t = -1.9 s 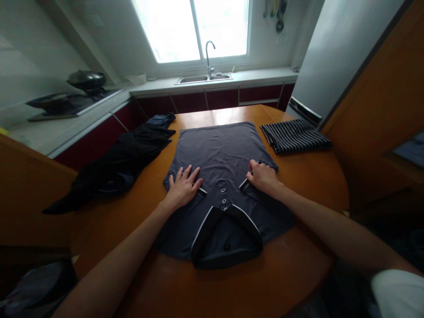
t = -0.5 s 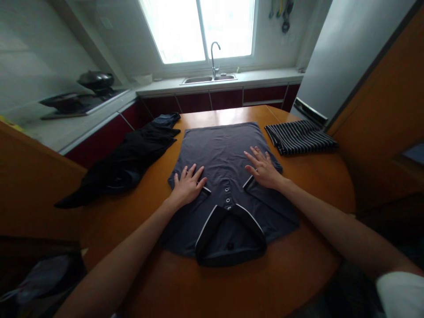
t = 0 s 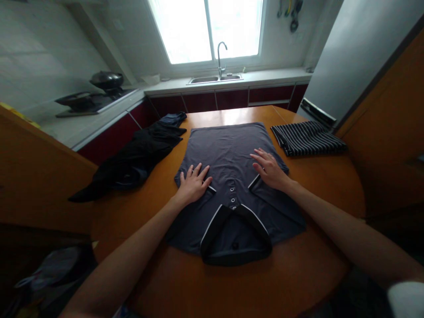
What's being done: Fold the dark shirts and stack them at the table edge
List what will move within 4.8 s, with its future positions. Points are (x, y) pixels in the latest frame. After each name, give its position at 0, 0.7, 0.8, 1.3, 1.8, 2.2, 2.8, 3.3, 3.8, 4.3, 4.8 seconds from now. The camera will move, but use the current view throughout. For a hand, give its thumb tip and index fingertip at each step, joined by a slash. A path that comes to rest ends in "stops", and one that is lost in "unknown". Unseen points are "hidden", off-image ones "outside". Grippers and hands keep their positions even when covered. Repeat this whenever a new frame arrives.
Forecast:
dark grey polo shirt: (231, 178) (231, 178) (231, 178) (231, 178) (231, 178) (231, 178) (231, 178) (231, 178) (233, 180) (235, 189) (238, 192)
right hand: (253, 164)/(249, 156) (253, 165)/(249, 160) (254, 165)/(248, 161) (238, 198)/(229, 189) (245, 192)/(237, 189) (249, 186)/(245, 186) (266, 268)/(249, 243) (267, 247)/(251, 235) (267, 246)/(252, 238) (277, 257)/(262, 253) (277, 237)/(269, 223)

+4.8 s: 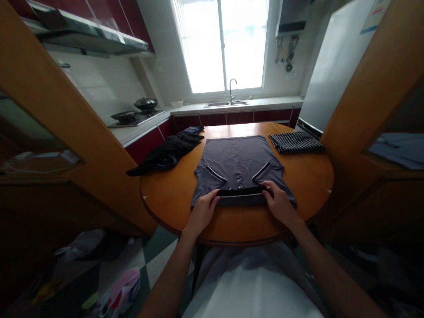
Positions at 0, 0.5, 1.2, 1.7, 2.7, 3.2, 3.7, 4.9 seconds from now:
left hand: (219, 197)/(222, 191) (217, 195)/(219, 194) (230, 210)/(224, 193) (218, 215)/(211, 198) (231, 207)/(229, 189) (206, 215)/(205, 196) (206, 215)/(210, 200) (196, 202)/(207, 200)
right hand: (264, 191)/(260, 185) (263, 191)/(264, 190) (250, 211)/(248, 191) (261, 209)/(263, 189) (269, 204)/(270, 187) (271, 202)/(272, 184) (268, 209)/(261, 195) (288, 198)/(276, 197)

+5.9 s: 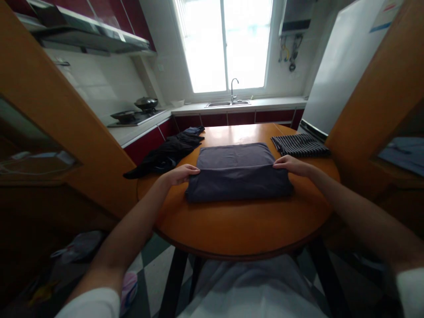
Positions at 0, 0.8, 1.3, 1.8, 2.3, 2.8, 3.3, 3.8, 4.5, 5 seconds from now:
left hand: (204, 173)/(202, 175) (204, 165)/(203, 167) (210, 162)/(210, 156) (225, 176)/(224, 166) (214, 171)/(212, 161) (221, 181)/(222, 170) (198, 195)/(202, 180) (191, 195)/(199, 195) (203, 156)/(201, 151) (206, 155)/(203, 151)
right hand: (269, 167)/(272, 171) (263, 159)/(265, 161) (262, 159)/(262, 157) (243, 171)/(246, 162) (260, 162)/(262, 154) (252, 176)/(254, 166) (275, 180)/(273, 170) (286, 188)/(282, 192) (262, 152)/(265, 148) (261, 149)/(264, 146)

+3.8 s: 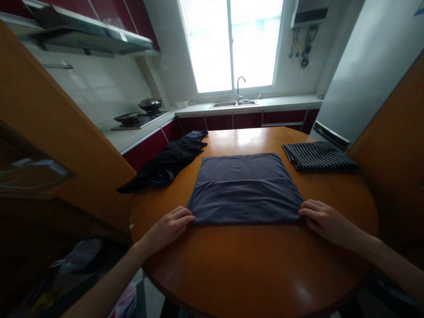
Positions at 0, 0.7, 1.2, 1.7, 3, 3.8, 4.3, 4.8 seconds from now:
dark grey polo shirt: (244, 188) (242, 191) (243, 195) (243, 191) (246, 198) (246, 203) stops
left hand: (188, 223)/(197, 222) (206, 166)/(203, 160) (209, 165)/(206, 160) (204, 157)/(203, 155) (196, 175)/(197, 174) (183, 212)/(186, 210) (181, 221)/(186, 220) (180, 224)/(186, 223)
right hand: (306, 218)/(300, 221) (272, 163)/(276, 157) (271, 158)/(274, 155) (276, 155)/(275, 153) (291, 173)/(293, 173) (314, 210)/(315, 213) (321, 217)/(316, 220) (320, 224)/(314, 227)

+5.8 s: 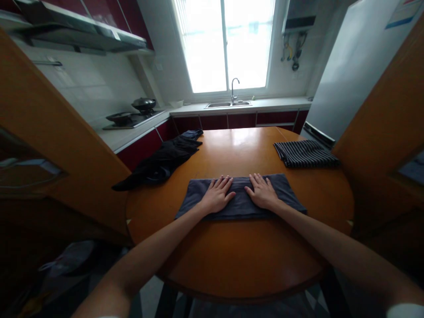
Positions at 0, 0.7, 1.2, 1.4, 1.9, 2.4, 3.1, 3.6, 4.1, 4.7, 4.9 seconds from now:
left hand: (234, 192)/(232, 179) (234, 186)/(236, 175) (236, 214)/(238, 209) (233, 217)/(237, 214) (228, 214)/(233, 217) (241, 193)/(242, 181) (198, 190)/(193, 180) (211, 172)/(211, 164) (240, 189)/(241, 178) (239, 190)/(233, 177) (224, 187)/(215, 177)
right hand: (246, 187)/(251, 176) (244, 186)/(243, 173) (250, 208)/(250, 206) (255, 216)/(252, 213) (259, 214)/(254, 217) (241, 190)/(239, 179) (269, 185)/(277, 175) (257, 178)/(261, 166) (241, 185)/(241, 177) stops

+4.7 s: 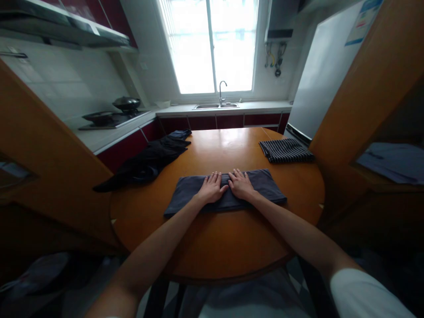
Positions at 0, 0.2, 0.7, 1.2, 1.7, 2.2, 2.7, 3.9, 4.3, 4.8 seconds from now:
dark grey polo shirt: (226, 192) (226, 192) (226, 192) (226, 192) (231, 192) (232, 190) (242, 189) (257, 186) stops
left hand: (226, 185)/(221, 174) (212, 184)/(203, 174) (185, 185)/(180, 179) (180, 191)/(181, 182) (181, 189)/(183, 183) (185, 186)/(185, 171) (237, 174)/(241, 165) (245, 177)/(249, 170) (245, 177)/(249, 171) (240, 170)/(242, 168)
right hand: (228, 181)/(229, 173) (228, 181)/(229, 174) (228, 182)/(228, 173) (216, 190)/(216, 181) (216, 191)/(216, 182) (216, 190)/(218, 179) (236, 163)/(230, 165) (268, 178)/(264, 172) (266, 175)/(261, 166) (270, 179)/(271, 171)

